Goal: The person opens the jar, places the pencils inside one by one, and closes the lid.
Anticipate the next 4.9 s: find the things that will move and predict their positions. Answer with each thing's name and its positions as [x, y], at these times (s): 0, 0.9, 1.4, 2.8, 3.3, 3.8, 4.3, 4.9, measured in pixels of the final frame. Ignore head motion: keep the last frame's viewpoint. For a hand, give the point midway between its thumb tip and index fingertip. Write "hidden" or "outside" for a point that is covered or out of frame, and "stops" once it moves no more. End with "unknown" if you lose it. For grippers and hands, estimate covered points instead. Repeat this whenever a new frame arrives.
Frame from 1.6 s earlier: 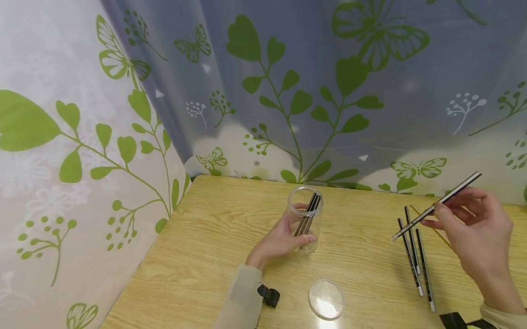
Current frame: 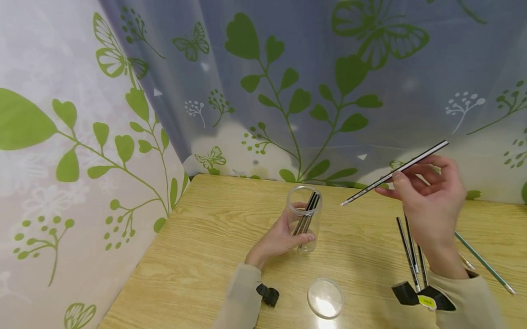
black and white striped pencil: [394, 173] [354, 171] [337, 171] [320, 181] [314, 191] [309, 206] [309, 212] [308, 214]
right hand: [396, 170] [357, 167] [339, 168] [327, 166] [322, 173] [314, 185] [315, 192] [314, 190]

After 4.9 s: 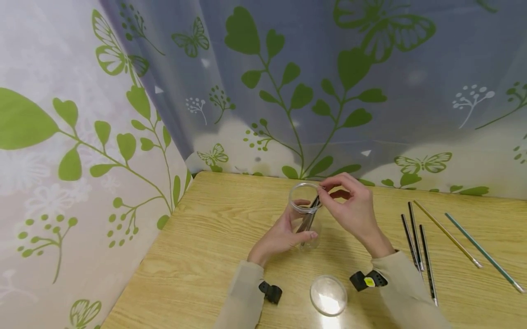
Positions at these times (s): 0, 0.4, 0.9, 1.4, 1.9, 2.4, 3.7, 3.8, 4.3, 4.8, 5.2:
right hand: [316, 187] [317, 189] [316, 190] [318, 187] [314, 188] [315, 188] [320, 191] [322, 191] [346, 195] [372, 201] [389, 205]

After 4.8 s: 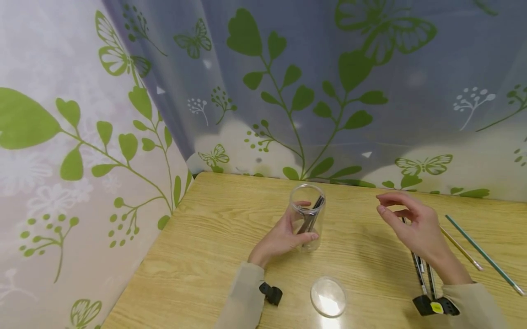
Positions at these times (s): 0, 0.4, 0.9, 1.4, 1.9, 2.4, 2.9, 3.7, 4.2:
black and white striped pencil: [429, 269] [429, 269] [429, 269] [429, 269] [429, 269] [437, 274] [437, 276] [456, 265] [470, 257]
right hand: [372, 202] [390, 207] [409, 214] [416, 230] [416, 245] [420, 247] [422, 246] [431, 237] [435, 233]

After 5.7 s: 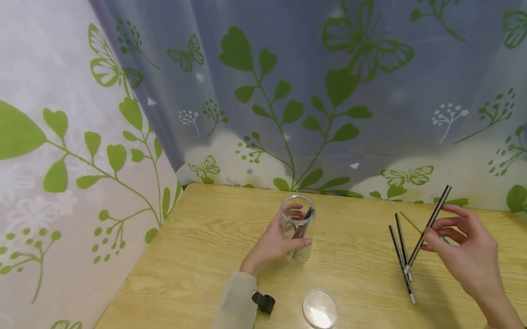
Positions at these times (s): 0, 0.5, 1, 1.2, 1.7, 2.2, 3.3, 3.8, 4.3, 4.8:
black and white striped pencil: [428, 228] [422, 214] [413, 201] [408, 196] [392, 182] [375, 172] [335, 165] [323, 171] [314, 176] [308, 182]
right hand: [424, 215] [418, 205] [410, 195] [406, 191] [389, 179] [374, 169] [334, 164] [323, 168] [315, 171] [308, 171]

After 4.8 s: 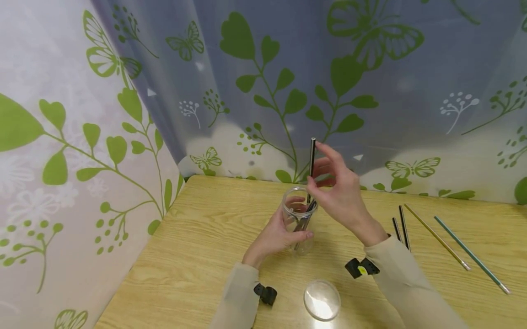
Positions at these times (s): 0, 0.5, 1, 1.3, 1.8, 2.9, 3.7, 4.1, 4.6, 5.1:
black and white striped pencil: [310, 175] [308, 182] [305, 199] [300, 206] [300, 213] [299, 219] stops
right hand: [311, 164] [307, 166] [302, 176] [296, 182] [295, 191] [296, 198] [293, 207] [297, 203] [296, 198] [294, 204]

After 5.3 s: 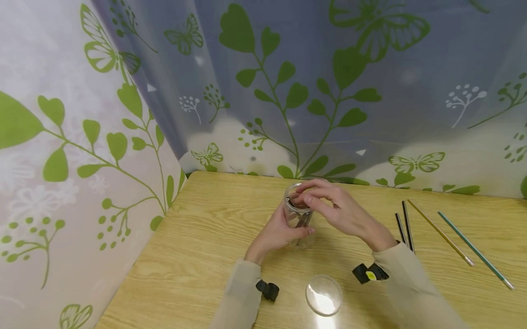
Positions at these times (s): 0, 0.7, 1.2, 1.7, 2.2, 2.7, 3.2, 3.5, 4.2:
black and white striped pencil: [409, 235] [409, 235] [409, 235] [409, 235] [409, 235] [409, 235] [409, 235] [412, 236] [424, 227]
right hand: [298, 198] [341, 195] [369, 197] [386, 201] [394, 208] [402, 219] [401, 219] [401, 220] [414, 208]

